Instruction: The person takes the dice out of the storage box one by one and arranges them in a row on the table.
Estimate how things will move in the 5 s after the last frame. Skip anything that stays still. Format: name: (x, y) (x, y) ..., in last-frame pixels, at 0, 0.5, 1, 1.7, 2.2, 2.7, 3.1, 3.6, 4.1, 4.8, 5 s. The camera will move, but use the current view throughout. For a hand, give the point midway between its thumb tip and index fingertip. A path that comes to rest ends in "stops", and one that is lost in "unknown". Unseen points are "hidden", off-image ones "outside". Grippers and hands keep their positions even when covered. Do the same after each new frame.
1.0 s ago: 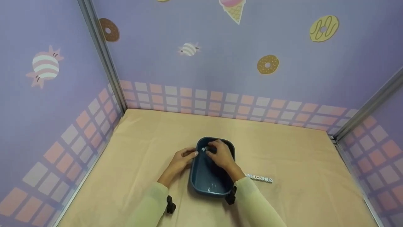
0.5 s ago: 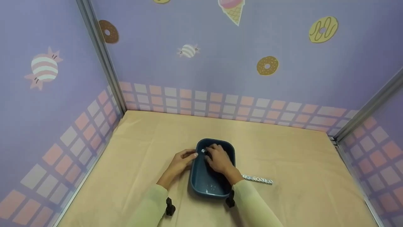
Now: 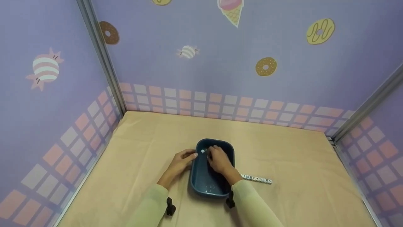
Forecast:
small white die: (207, 150) (207, 151) (248, 163) (277, 183) (274, 183) stops
right hand: (206, 152) (205, 156) (244, 161) (274, 180) (270, 180) (270, 180) (270, 180) (270, 175) (235, 155) (202, 149) (200, 150)

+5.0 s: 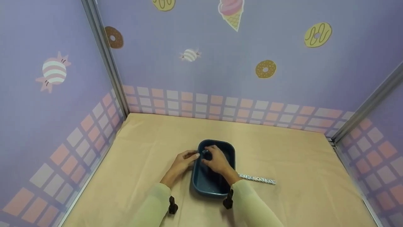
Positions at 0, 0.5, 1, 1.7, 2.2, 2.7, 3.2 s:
small white die: (205, 152) (202, 157) (213, 162) (274, 171) (278, 181) stops
right hand: (201, 151) (201, 155) (212, 159) (270, 168) (276, 179) stops

